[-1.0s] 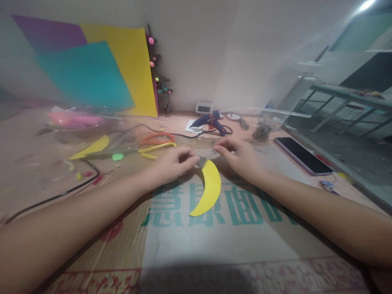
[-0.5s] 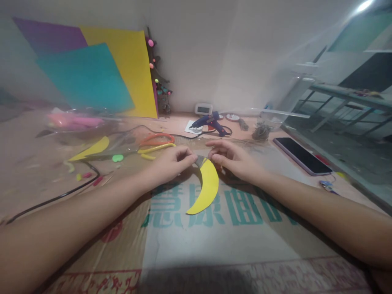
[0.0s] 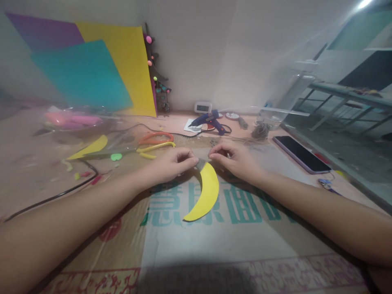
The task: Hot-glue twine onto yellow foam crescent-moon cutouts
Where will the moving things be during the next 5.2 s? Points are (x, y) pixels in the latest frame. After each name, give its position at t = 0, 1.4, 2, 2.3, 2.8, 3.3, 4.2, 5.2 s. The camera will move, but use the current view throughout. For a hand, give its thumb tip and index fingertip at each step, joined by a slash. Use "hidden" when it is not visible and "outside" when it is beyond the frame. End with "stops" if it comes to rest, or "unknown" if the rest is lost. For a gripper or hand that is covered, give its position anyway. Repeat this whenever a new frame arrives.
yellow foam crescent moon: (210, 188) (218, 178) (217, 181) (219, 177) (221, 176) (218, 180) (221, 173) (220, 179)
strand of jute twine: (208, 158) (204, 150) (203, 153) (199, 157) (199, 157) (202, 154) (199, 155) (201, 159)
left hand: (199, 159)/(193, 169) (203, 160)/(198, 158) (201, 158)/(200, 164) (197, 150)/(190, 166) (201, 159)/(198, 161) (202, 160)/(199, 165) (190, 142)/(194, 162) (199, 155)/(192, 166)
right hand: (211, 155)/(211, 157) (211, 157)/(215, 166) (206, 161)/(210, 169) (209, 157)/(215, 166) (208, 157)/(215, 167) (205, 161)/(211, 169) (211, 154)/(218, 164) (210, 156)/(215, 166)

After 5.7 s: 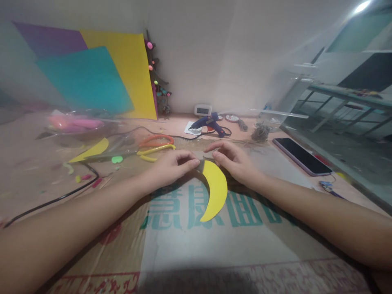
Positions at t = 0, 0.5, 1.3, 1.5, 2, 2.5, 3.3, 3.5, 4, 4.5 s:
yellow foam crescent moon: (218, 185) (220, 189) (217, 151) (211, 162) (213, 160) (212, 141) (205, 144) (212, 142) (209, 144) (209, 143)
blue hot glue gun: (209, 122) (209, 122) (209, 122) (209, 122) (209, 122) (209, 122) (209, 122) (209, 122) (209, 120) (237, 99)
strand of jute twine: (206, 158) (204, 165) (208, 150) (207, 159) (209, 157) (197, 156) (198, 165) (200, 168) stops
left hand: (199, 162)/(198, 168) (201, 165)/(200, 170) (188, 142)/(190, 159) (197, 152)/(187, 165) (198, 154)/(190, 162) (190, 147)/(183, 159) (191, 149)/(184, 160) (194, 148)/(187, 160) (193, 148)/(186, 160) (191, 146)/(186, 159)
right hand: (213, 154)/(207, 153) (207, 162)/(203, 165) (225, 151)/(219, 151) (221, 161)/(212, 162) (220, 160)/(215, 160) (214, 157)/(217, 127) (226, 126)/(224, 127) (220, 129)/(222, 127) (209, 130)/(213, 129) (227, 113)/(226, 118)

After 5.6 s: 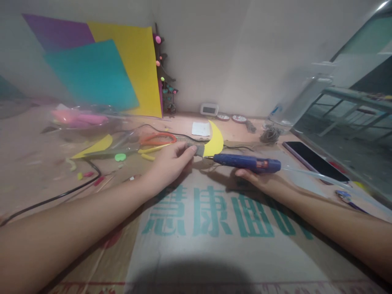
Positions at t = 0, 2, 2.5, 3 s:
right hand: (233, 170)/(236, 170) (227, 168)/(232, 167) (232, 169)/(235, 167) (229, 166)/(230, 160)

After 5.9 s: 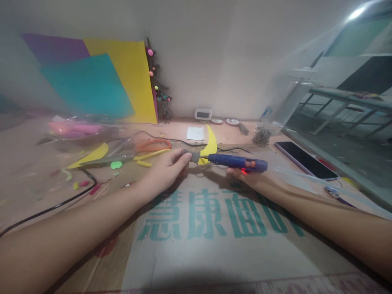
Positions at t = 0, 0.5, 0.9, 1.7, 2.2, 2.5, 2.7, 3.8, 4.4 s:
yellow foam crescent moon: (211, 145) (214, 147) (215, 158) (213, 157) (208, 143) (206, 138) (205, 133) (215, 160) (209, 136)
blue hot glue gun: (240, 163) (241, 159) (267, 121) (216, 116) (211, 122) stops
strand of jute twine: (201, 172) (202, 175) (203, 178) (201, 178) (199, 169) (198, 165) (199, 164) (207, 158) (211, 152)
left hand: (191, 154)/(185, 168) (192, 156)/(185, 170) (194, 157)/(187, 171) (193, 157)/(186, 169) (187, 149)/(183, 160) (187, 146)/(183, 156) (187, 145)/(183, 155) (196, 161)/(187, 173) (189, 149)/(185, 162)
right hand: (223, 167)/(228, 166) (227, 164)/(230, 164) (255, 129)/(244, 147) (214, 123)/(218, 129) (217, 130)/(218, 133) (221, 148)/(215, 138) (210, 163)/(205, 151) (213, 147)/(211, 148) (213, 144)/(208, 151)

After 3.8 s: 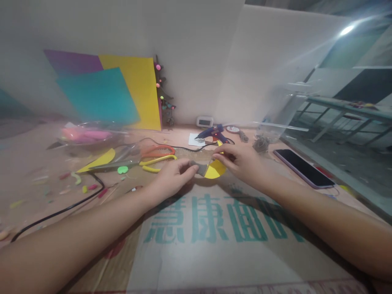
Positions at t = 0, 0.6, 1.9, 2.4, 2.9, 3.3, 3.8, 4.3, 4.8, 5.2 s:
yellow foam crescent moon: (217, 167) (211, 144) (199, 137) (208, 148) (216, 167) (222, 172) (234, 183) (240, 185) (242, 192) (249, 190)
strand of jute twine: (209, 164) (214, 159) (203, 165) (201, 170) (210, 170) (212, 172) (220, 173) (220, 173) (219, 178) (218, 182)
left hand: (199, 167)/(190, 178) (192, 156)/(189, 168) (195, 157)/(192, 168) (198, 166)/(194, 176) (202, 176)/(198, 184) (204, 182)/(198, 190) (210, 193)/(203, 201) (214, 200)/(209, 207) (213, 205)/(212, 213) (213, 206)/(213, 215)
right hand: (215, 154)/(213, 155) (215, 151)/(211, 157) (205, 173)/(199, 167) (207, 180)/(205, 181) (217, 156)/(215, 160) (215, 157)/(216, 160) (224, 147)/(225, 151) (217, 149)/(220, 153) (214, 157)/(217, 162) (214, 159)/(216, 165)

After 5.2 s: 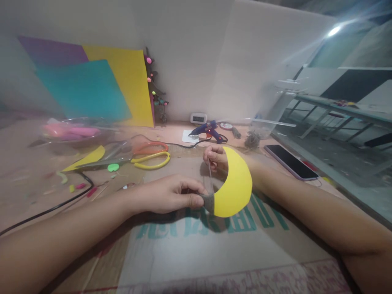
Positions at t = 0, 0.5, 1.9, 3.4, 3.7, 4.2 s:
yellow foam crescent moon: (239, 184) (199, 140) (191, 135) (201, 141) (202, 142) (208, 145)
strand of jute twine: (211, 177) (203, 162) (198, 161) (197, 163) (196, 165) (197, 167)
left hand: (205, 200)/(205, 209) (191, 160)/(188, 169) (191, 156)/(187, 159) (194, 167)/(192, 170) (194, 169)/(192, 172) (194, 170)/(193, 173)
right hand: (206, 155)/(209, 160) (209, 149)/(209, 157) (204, 160)/(203, 159) (199, 162)/(200, 167) stops

